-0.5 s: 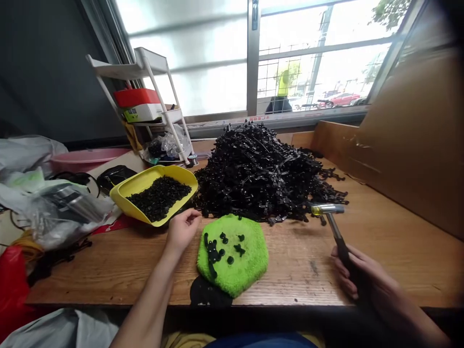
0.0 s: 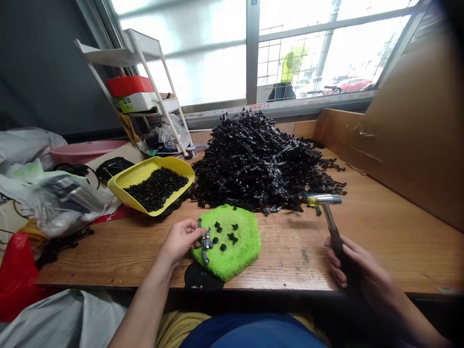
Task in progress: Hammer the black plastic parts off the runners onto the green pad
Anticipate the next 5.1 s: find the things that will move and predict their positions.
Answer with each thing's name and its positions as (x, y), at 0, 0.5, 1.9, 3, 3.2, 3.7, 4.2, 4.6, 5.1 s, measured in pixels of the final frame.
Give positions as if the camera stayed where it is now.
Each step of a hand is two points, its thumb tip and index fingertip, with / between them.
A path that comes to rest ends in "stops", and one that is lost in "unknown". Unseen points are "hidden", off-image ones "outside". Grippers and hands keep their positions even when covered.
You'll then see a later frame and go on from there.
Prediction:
small mallet with black handle: (335, 234) (331, 235) (241, 237) (270, 242) (269, 234) (260, 245) (253, 247) (259, 239) (255, 247)
black plastic runner strip: (205, 242) (205, 235) (204, 237) (213, 257) stops
left hand: (208, 229)/(199, 233) (205, 226)/(206, 223) (209, 226)/(202, 227) (220, 241)/(215, 238) stops
right hand: (340, 242)/(332, 246) (332, 241)/(331, 251) (256, 243)/(259, 250) (281, 249)/(277, 255) (274, 246)/(276, 255) (270, 253)/(271, 260) (268, 252)/(272, 260) (271, 248)/(273, 255) (271, 253)/(273, 260)

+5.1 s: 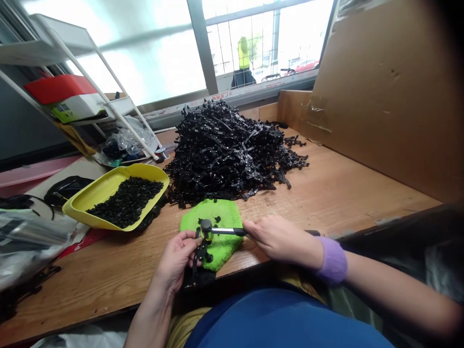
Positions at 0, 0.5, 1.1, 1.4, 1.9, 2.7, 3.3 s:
small mallet with black handle: (237, 232) (254, 214) (238, 209) (222, 209) (237, 198) (248, 209) (229, 208)
black plastic runner strip: (200, 251) (185, 236) (189, 235) (190, 234) (181, 234) (191, 215) (191, 216)
left hand: (207, 236)/(200, 236) (192, 226)/(192, 220) (194, 224)/(198, 219) (195, 224)/(197, 220) (187, 222)/(189, 219) (191, 214)/(191, 212) (194, 214)/(186, 215)
right hand: (251, 234)/(255, 239) (261, 219)/(258, 222) (245, 212)/(247, 216) (232, 209)/(236, 213) (242, 204)/(246, 212) (254, 212)/(250, 217) (238, 214)/(243, 219)

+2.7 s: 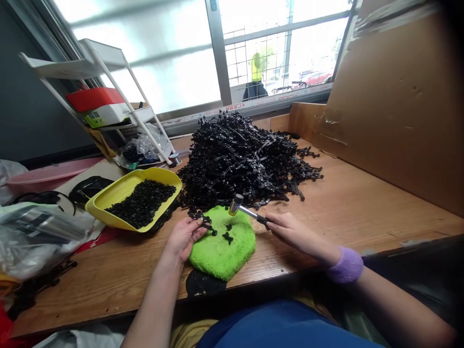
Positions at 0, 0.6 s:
small mallet with black handle: (260, 219) (241, 217)
right hand: (267, 223)/(262, 228) (250, 223)/(254, 229)

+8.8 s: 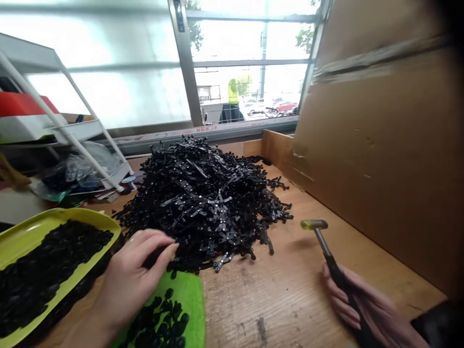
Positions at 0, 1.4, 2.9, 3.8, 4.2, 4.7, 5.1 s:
small mallet with black handle: (332, 264) (248, 289) (164, 338) (178, 310) (171, 311) (158, 330) (175, 304)
left hand: (173, 252)/(176, 244) outside outside outside outside outside outside
right hand: (338, 270)/(329, 277) (257, 303)/(252, 281) outside (193, 318)/(200, 327) (184, 327)/(191, 335) (181, 335)/(190, 337) (191, 315)/(198, 323)

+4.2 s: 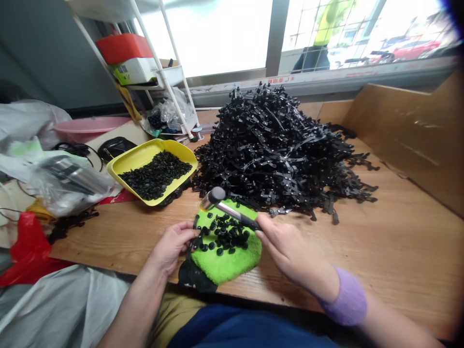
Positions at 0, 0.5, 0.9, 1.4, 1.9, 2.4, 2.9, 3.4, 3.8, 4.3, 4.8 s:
small mallet with black handle: (245, 220) (233, 228) (248, 218) (247, 223) (251, 236) (241, 244) (259, 218) (252, 211) (234, 215) (349, 192) (376, 190)
black plastic runner strip: (195, 239) (196, 239) (197, 233) (198, 231) (196, 232) (192, 228) (195, 230) (199, 229) (198, 227) hidden hidden
left hand: (202, 232)/(202, 230) (204, 231)/(203, 229) (198, 230)/(197, 224) (202, 231)/(197, 225) (202, 231)/(193, 228) (200, 231)/(190, 228) (199, 221)/(200, 221) (202, 221)/(203, 220) (203, 219)/(203, 218) unknown
right hand: (257, 233)/(260, 240) (250, 237)/(256, 242) (262, 228)/(265, 236) (262, 230)/(263, 236) (261, 248)/(265, 255) (260, 249)/(264, 255) (271, 226)/(264, 229) (262, 220)/(267, 229) (249, 219)/(254, 225) (357, 198)/(347, 211) (378, 187)/(363, 194)

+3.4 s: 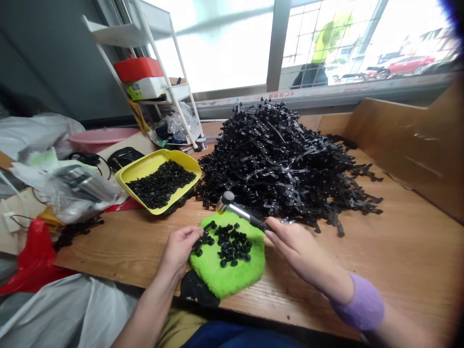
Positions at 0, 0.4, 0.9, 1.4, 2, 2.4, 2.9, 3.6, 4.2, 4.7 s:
small mallet with black handle: (254, 221) (236, 225) (349, 203) (377, 201) (370, 197) (363, 200) (351, 204) (338, 209) (331, 212) (329, 212)
black plastic runner strip: hidden hidden hidden hidden hidden (261, 148) (197, 211) (196, 233) (202, 223) (206, 225)
right hand: (264, 230)/(269, 240) (251, 229)/(256, 235) (357, 210)/(348, 223) (378, 199)/(364, 205) (367, 200)/(362, 205) (359, 202)/(352, 207) (350, 210)/(342, 211) (337, 215)/(331, 217) (332, 217)/(326, 220) (330, 218)/(323, 221)

